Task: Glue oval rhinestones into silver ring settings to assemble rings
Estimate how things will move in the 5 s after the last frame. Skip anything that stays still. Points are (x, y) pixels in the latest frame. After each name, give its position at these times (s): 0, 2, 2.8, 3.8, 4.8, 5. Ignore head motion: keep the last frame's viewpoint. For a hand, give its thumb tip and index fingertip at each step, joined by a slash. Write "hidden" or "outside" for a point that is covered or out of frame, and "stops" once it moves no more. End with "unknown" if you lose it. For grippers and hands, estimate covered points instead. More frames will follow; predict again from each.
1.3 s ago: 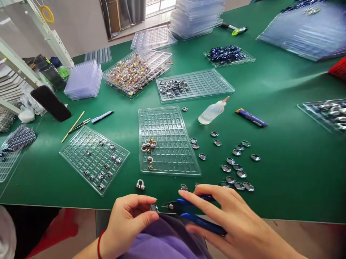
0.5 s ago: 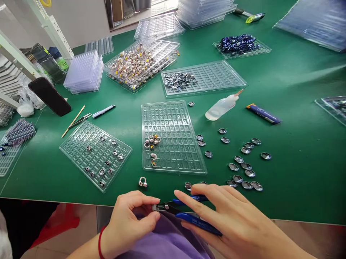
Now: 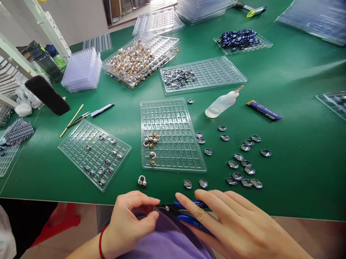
blue-handled cutting pliers: (187, 214) (305, 141) (317, 148) stops
translucent glue bottle: (222, 104) (222, 104) (203, 161) (179, 201) (182, 202) (179, 204)
silver ring setting: (142, 181) (144, 181) (140, 210) (140, 206) (139, 203) (139, 203)
oval rhinestone: (156, 209) (158, 191) stops
left hand: (157, 214)/(162, 206) (144, 186)/(146, 176) (143, 212)/(141, 203) (143, 212)/(139, 204) (140, 208)/(137, 201) (140, 209)/(137, 201)
right hand: (190, 216)/(179, 200) (291, 134)/(318, 133) (196, 166)/(187, 145) (168, 205)/(171, 199) (175, 208)/(174, 201) (170, 211)/(170, 202)

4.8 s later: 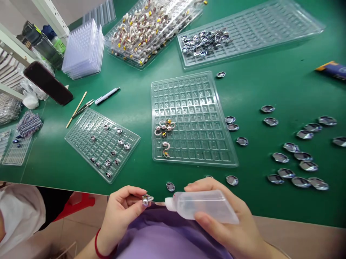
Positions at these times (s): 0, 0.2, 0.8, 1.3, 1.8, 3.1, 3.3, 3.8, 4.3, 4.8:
translucent glue bottle: (203, 206) (198, 206) (197, 206) (316, 101) (265, 79) stops
silver ring setting: (147, 200) (147, 200) (146, 201) (138, 196) (136, 193) (158, 224) (162, 230) (162, 229) (163, 229) (174, 241)
oval rhinestone: (170, 186) (170, 186) (170, 186) (170, 186) (170, 186) (157, 214) (159, 220) (159, 220) (159, 218) (168, 228)
left hand: (149, 203)/(145, 194) (149, 203)/(145, 194) (149, 204)/(145, 195) (140, 200)/(137, 188) (141, 199)/(138, 190) (151, 217)/(160, 218) (150, 222)/(165, 222) (151, 227)/(165, 223) (158, 227)/(157, 221) (169, 234)/(159, 213)
right hand: (191, 209)/(189, 198) (184, 209)/(184, 199) (181, 209)/(183, 198) (264, 115)/(280, 99) (217, 147)/(212, 145) (158, 225)/(161, 220) (158, 231)/(162, 223) (157, 221)/(165, 221) (162, 221)/(145, 219) (178, 238)/(159, 233)

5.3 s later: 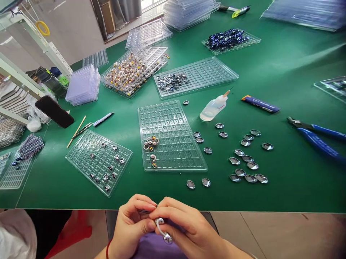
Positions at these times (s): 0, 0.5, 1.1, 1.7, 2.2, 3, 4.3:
silver ring setting: (163, 230) (164, 232) (164, 235) (165, 235) (163, 222) (163, 224) (166, 222)
left hand: (157, 227)/(152, 211) (156, 233)/(155, 218) (155, 226)/(162, 228) (153, 225)/(167, 228) (155, 224)/(168, 227) (155, 227)/(166, 229) (168, 233)/(163, 218)
right hand: (158, 223)/(151, 224) (163, 224)/(154, 222) (160, 223)/(164, 227) (164, 220)/(156, 222) (165, 217)/(160, 223) (164, 219)/(166, 229) (166, 224)/(167, 222)

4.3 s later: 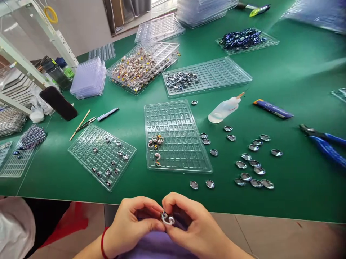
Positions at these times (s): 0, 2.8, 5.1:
silver ring setting: (168, 219) (159, 189) hidden
oval rhinestone: (164, 215) (209, 87) (209, 87)
left hand: (170, 229)/(166, 214) (159, 190)/(159, 186) (210, 187)/(216, 180)
right hand: (167, 221)/(168, 219) (225, 137)/(216, 140) unknown

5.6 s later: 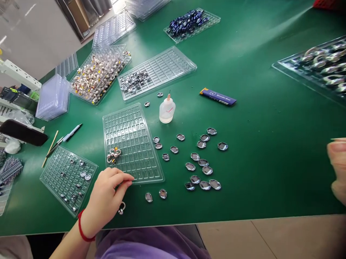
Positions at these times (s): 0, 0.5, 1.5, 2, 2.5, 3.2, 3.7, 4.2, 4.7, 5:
blue-handled cutting pliers: hidden outside outside outside outside outside outside outside (156, 226) (141, 227)
oval rhinestone: (195, 156) (195, 156) (195, 156) (195, 156) (195, 156) (195, 156) (195, 156) (167, 178) (133, 203) (117, 209)
left hand: (128, 179)/(134, 181) (153, 182)/(151, 186) (179, 164)/(182, 167) (181, 156)/(185, 159) (182, 161)/(188, 164) (183, 144)/(189, 146) (187, 145)/(190, 147) (185, 156)/(193, 153) (131, 199)/(131, 193) (117, 209)/(118, 201)

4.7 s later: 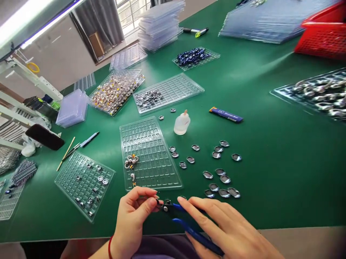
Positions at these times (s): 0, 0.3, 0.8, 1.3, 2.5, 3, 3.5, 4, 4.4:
blue-handled cutting pliers: (188, 222) (175, 222) (163, 223) (170, 212) (150, 237) (192, 204) (242, 164) stops
silver ring setting: (139, 211) (139, 211) (139, 211) (139, 211) (139, 211) (139, 211) (139, 211) (141, 216) (142, 221)
oval rhinestone: (159, 203) (144, 208) (137, 210) (126, 211) (125, 224) (121, 221) (134, 226) (153, 215) hidden
left hand: (158, 199)/(155, 194) (144, 207)/(142, 202) (141, 216)/(136, 206) (127, 214)/(125, 206) (130, 227)/(124, 221) (127, 225)/(122, 219) (134, 231)/(130, 226) (132, 220)/(140, 214) (140, 223)/(141, 216)
right hand: (198, 226)/(181, 204) (183, 226)/(168, 205) (172, 231)/(159, 208) (168, 216)/(158, 199) (153, 238)/(144, 216) unknown

